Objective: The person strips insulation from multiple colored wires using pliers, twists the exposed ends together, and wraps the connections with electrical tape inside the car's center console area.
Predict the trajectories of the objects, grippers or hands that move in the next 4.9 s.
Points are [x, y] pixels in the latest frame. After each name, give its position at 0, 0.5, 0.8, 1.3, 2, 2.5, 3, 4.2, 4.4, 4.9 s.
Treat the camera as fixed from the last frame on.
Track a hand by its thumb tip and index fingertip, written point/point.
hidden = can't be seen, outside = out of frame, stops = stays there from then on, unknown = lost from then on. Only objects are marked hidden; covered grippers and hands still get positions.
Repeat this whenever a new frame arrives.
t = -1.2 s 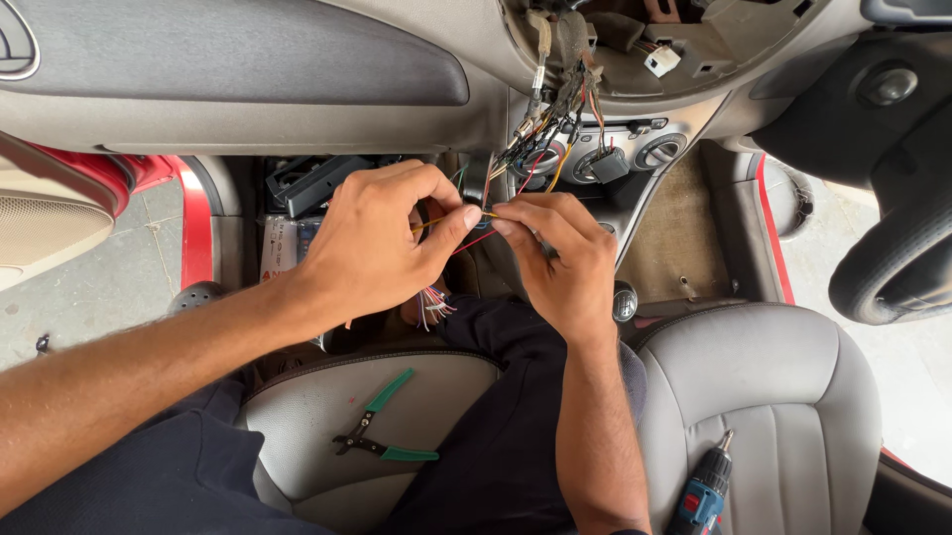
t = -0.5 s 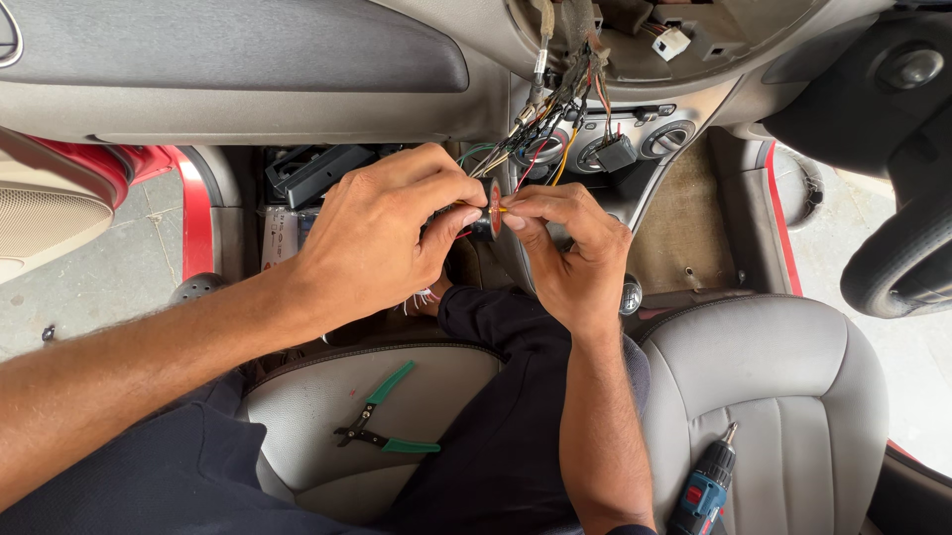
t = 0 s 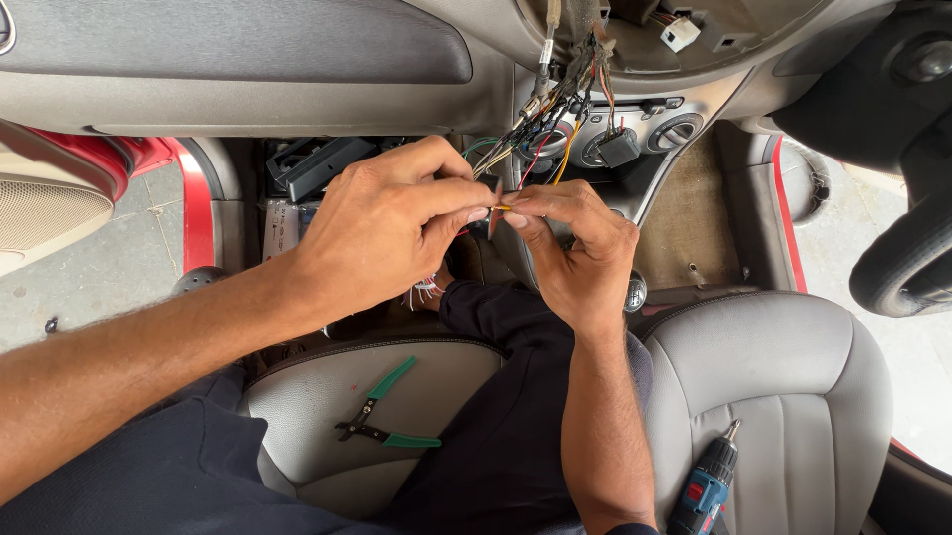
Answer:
black electrical tape roll: hidden [480, 245] [504, 247] [530, 174] [468, 219] [513, 236] [544, 263] [536, 246] [533, 238] [532, 226]
bundle of colored wires: [469, 223] [467, 218] [447, 223] [451, 210] [444, 222] [444, 241] [455, 255] [458, 273] stops
left hand: [475, 210]/[488, 199] [489, 206]/[481, 195] [485, 200]/[488, 190] [480, 214]/[477, 195] [476, 198]/[467, 188] [476, 228]/[471, 215] [466, 233]/[453, 235] [456, 279]/[445, 284] [459, 279]/[443, 286] [452, 281]/[436, 287]
right hand: [505, 212]/[518, 204] [491, 220]/[495, 214] [488, 224]/[519, 210] [532, 166]/[537, 158] [541, 218]/[576, 146] [490, 273]/[520, 197] [525, 293]/[550, 226] [507, 258]/[552, 215] [502, 249]/[551, 208] [504, 239]/[551, 205]

